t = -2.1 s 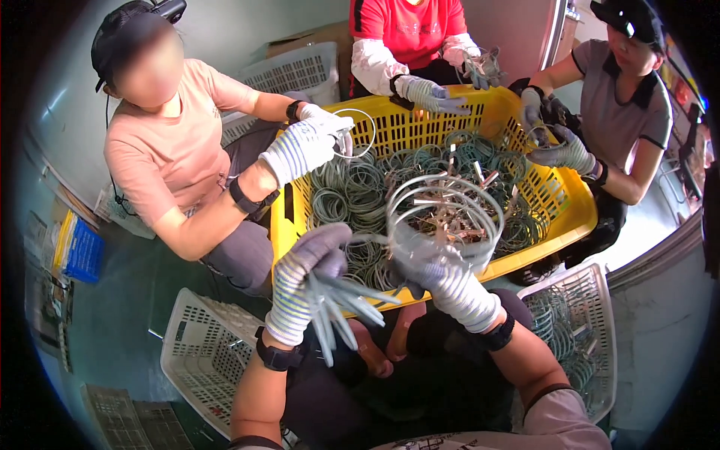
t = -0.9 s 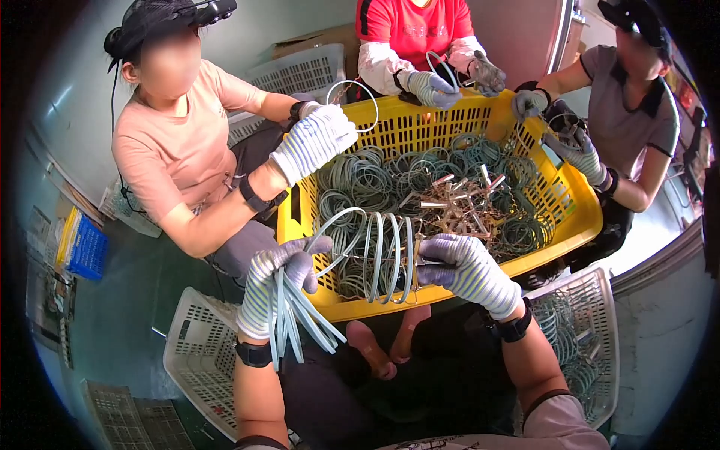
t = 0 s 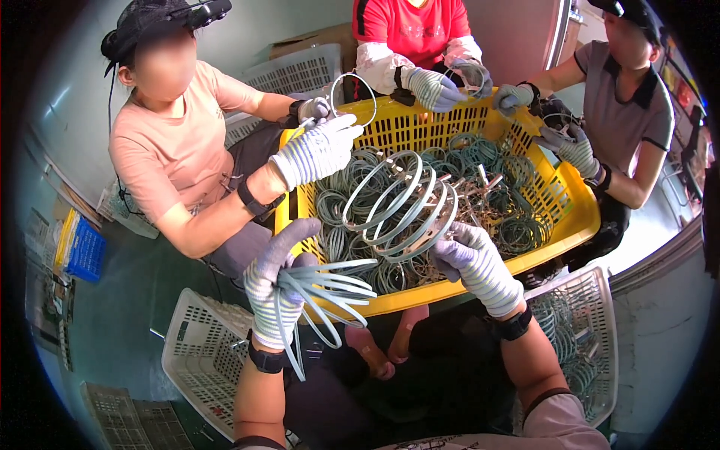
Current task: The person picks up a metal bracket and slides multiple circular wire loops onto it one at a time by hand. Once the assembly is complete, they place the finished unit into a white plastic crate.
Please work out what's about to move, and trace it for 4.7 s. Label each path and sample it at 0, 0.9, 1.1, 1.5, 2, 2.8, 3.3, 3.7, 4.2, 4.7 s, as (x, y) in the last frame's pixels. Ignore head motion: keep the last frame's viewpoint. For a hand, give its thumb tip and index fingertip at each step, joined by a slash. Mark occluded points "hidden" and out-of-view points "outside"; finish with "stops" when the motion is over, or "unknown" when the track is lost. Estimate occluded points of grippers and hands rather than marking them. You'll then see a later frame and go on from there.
bundle of wire loops: (323, 301) (331, 297) (340, 302) (342, 305) (351, 306) (302, 316) (285, 305) (318, 309) (329, 309) (326, 302)
metal bracket with wire loops: (405, 210) (391, 215) (385, 224) (384, 226) (447, 242) (484, 207) (377, 251) (377, 235) (381, 225) (383, 228)
single wire loop: hidden hidden hidden hidden hidden (381, 249) (317, 227) (338, 219) hidden hidden
left hand: (319, 268)/(305, 225) (312, 251)/(305, 218) (324, 256)/(325, 222) (327, 263)/(329, 235) (343, 262)/(344, 237) (332, 251)/(350, 247) (283, 242)/(291, 233) (318, 262)/(320, 249) (326, 263)/(320, 221) (316, 257)/(319, 243)
right hand: (438, 237)/(429, 242) (426, 248)/(409, 263) (422, 252)/(398, 271) (422, 252)/(400, 275) (394, 295)/(391, 277) (433, 240)/(416, 247) (415, 275)/(414, 254) (416, 266)/(418, 241) (420, 258)/(415, 243) (426, 254)/(411, 252)

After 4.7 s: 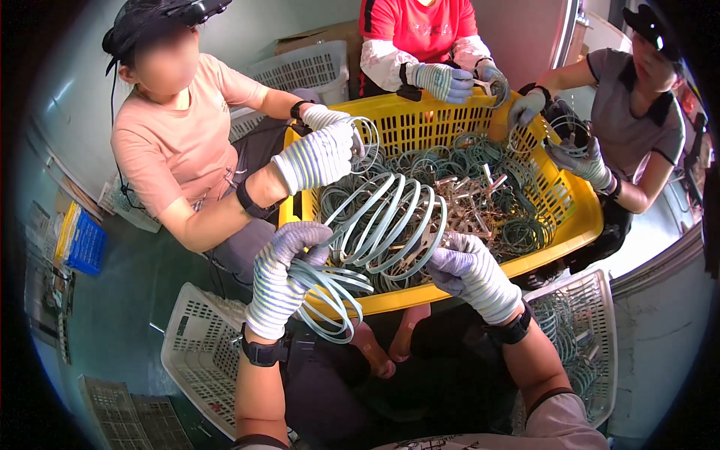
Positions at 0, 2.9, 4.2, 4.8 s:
bundle of wire loops: (330, 298) (363, 287) (430, 221) (444, 205)
left hand: (320, 253)/(323, 238) (353, 228)/(361, 219) (406, 227)/(386, 194) (172, 368)/(178, 353)
right hand: (432, 251)/(417, 250) (367, 299)/(367, 227) (443, 225)/(432, 212) (450, 192)/(451, 209)

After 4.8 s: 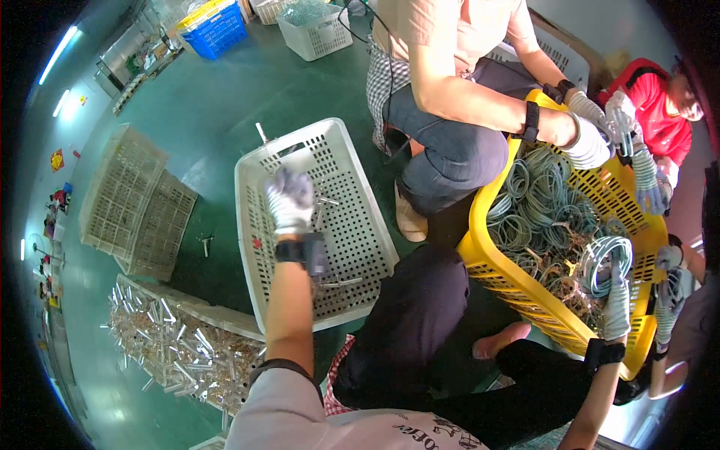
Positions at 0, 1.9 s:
bundle of wire loops: (605, 265) (587, 275)
left hand: (264, 176)/(284, 168) (613, 231)/(617, 239)
right hand: (617, 262)/(605, 272) (603, 273)/(599, 269)

